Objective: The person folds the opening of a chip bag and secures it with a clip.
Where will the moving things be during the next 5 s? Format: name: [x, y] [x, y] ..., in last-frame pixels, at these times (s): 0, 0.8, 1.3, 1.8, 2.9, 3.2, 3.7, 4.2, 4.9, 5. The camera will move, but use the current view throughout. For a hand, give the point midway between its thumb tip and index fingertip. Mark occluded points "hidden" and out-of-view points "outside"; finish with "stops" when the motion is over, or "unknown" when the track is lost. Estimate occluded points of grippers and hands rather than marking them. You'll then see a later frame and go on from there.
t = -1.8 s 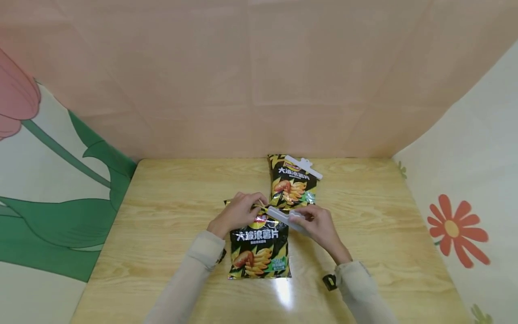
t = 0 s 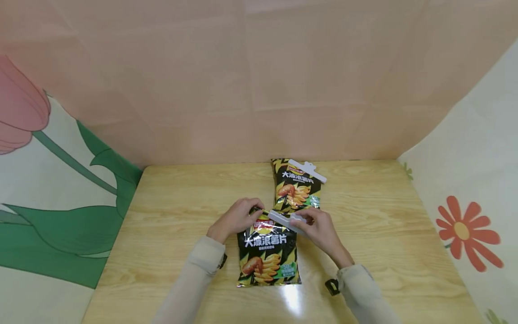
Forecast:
right hand: [302, 220] [298, 218] [294, 218] stops

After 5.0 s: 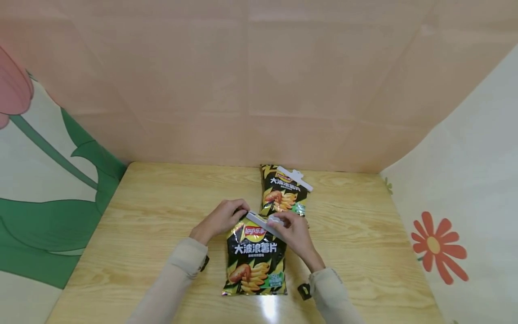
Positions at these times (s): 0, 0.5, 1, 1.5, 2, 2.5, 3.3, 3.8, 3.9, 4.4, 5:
black and yellow chip bag: [256, 255] [257, 254] [256, 252] [257, 253] [257, 254] [257, 254] [257, 244] [258, 242] [258, 242] [252, 237] [243, 222]
white plastic bag clip: [268, 223] [269, 223] [268, 223] [267, 223] [267, 223] [267, 223] [269, 215] [270, 215] [270, 215] [266, 211] [257, 199]
left hand: [258, 214] [259, 213] [257, 211] [257, 213] [257, 213] [257, 212] [249, 208] [250, 209] [250, 208] [244, 204] [233, 189]
right hand: [279, 221] [280, 220] [281, 217] [279, 218] [279, 219] [279, 219] [282, 211] [283, 210] [283, 211] [284, 214] [282, 207]

